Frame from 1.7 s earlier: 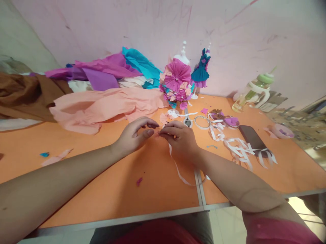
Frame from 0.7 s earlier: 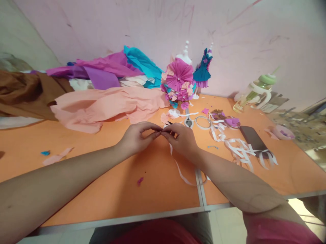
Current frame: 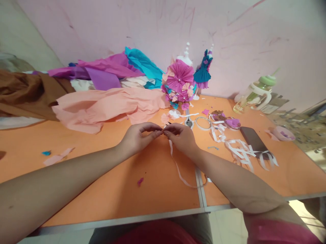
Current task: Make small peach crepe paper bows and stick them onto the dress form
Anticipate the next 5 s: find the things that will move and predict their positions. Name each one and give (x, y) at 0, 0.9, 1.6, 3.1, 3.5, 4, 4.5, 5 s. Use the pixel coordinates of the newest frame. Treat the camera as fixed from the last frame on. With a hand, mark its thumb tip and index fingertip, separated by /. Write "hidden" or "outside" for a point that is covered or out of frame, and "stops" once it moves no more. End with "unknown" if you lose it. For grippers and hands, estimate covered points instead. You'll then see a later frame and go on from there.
small peach crepe paper bow: (163, 131) (163, 128) (161, 131) (163, 134) (161, 132) (160, 132) (163, 133) (155, 124)
left hand: (162, 132)/(162, 131) (160, 130)/(162, 127) (161, 129)/(162, 130) (161, 133)/(161, 134) (160, 132)/(161, 134) (161, 132)/(160, 134) (162, 133)/(161, 133) (155, 122)/(156, 125)
right hand: (165, 132)/(164, 131) (166, 134)/(166, 134) (163, 132)/(163, 133) (161, 139)/(161, 126) (165, 133)/(163, 132) (164, 133)/(159, 131) (163, 133)/(162, 132) (176, 130)/(176, 128)

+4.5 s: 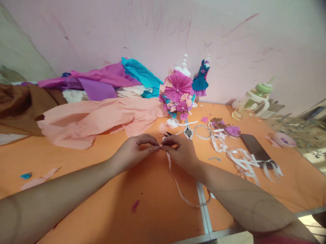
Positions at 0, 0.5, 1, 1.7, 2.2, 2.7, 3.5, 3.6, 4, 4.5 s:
small peach crepe paper bow: (160, 146) (152, 136) (151, 134) (154, 139) (155, 141) (158, 146) (157, 145) (157, 144) (157, 147) (161, 145)
small black thread snips: (169, 134) (172, 137) (176, 130) (161, 139) (159, 141) (160, 145) (160, 142) (160, 141) (170, 137) (168, 134)
long white paper strip: (181, 195) (181, 195) (174, 190) (180, 196) stops
left hand: (160, 147)/(159, 146) (152, 135)/(153, 137) (148, 131)/(151, 134) (152, 135)/(154, 137) (153, 136)/(154, 138) (157, 142)/(158, 144) (158, 141)/(160, 141) (157, 141)/(160, 141) (157, 141)/(157, 140) (161, 146)/(158, 144)
right hand: (161, 146)/(160, 144) (175, 140)/(175, 138) (180, 139)/(177, 131) (165, 141)/(164, 148) (163, 143)/(163, 149) (161, 144)/(160, 150) (162, 143)/(162, 149) (163, 142)/(163, 149) (169, 139)/(172, 133) (164, 143)/(163, 144)

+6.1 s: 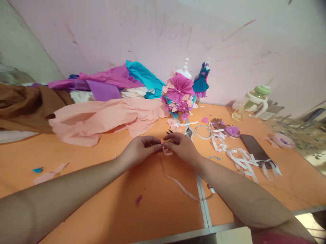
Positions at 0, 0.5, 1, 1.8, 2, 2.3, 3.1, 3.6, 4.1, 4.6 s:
left hand: (163, 146)/(163, 145) (164, 146)/(163, 146) (162, 146)/(159, 148) (162, 143)/(160, 144) (159, 139)/(160, 137) (161, 142)/(159, 141) (161, 144)/(162, 142) (162, 142)/(159, 141) (162, 142)/(160, 141) (163, 144)/(161, 144)
right hand: (164, 144)/(164, 142) (166, 143)/(164, 144) (164, 147)/(161, 148) (167, 142)/(167, 136) (167, 142)/(166, 138) (165, 145)/(163, 142) (166, 144)/(165, 144) stops

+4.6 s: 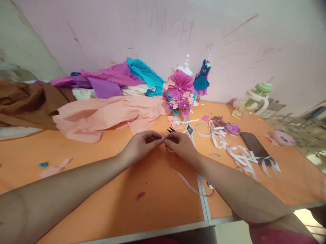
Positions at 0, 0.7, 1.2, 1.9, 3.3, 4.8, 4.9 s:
right hand: (166, 141)/(165, 142) (170, 140)/(168, 136) (163, 141)/(162, 141) (165, 141)/(164, 139) stops

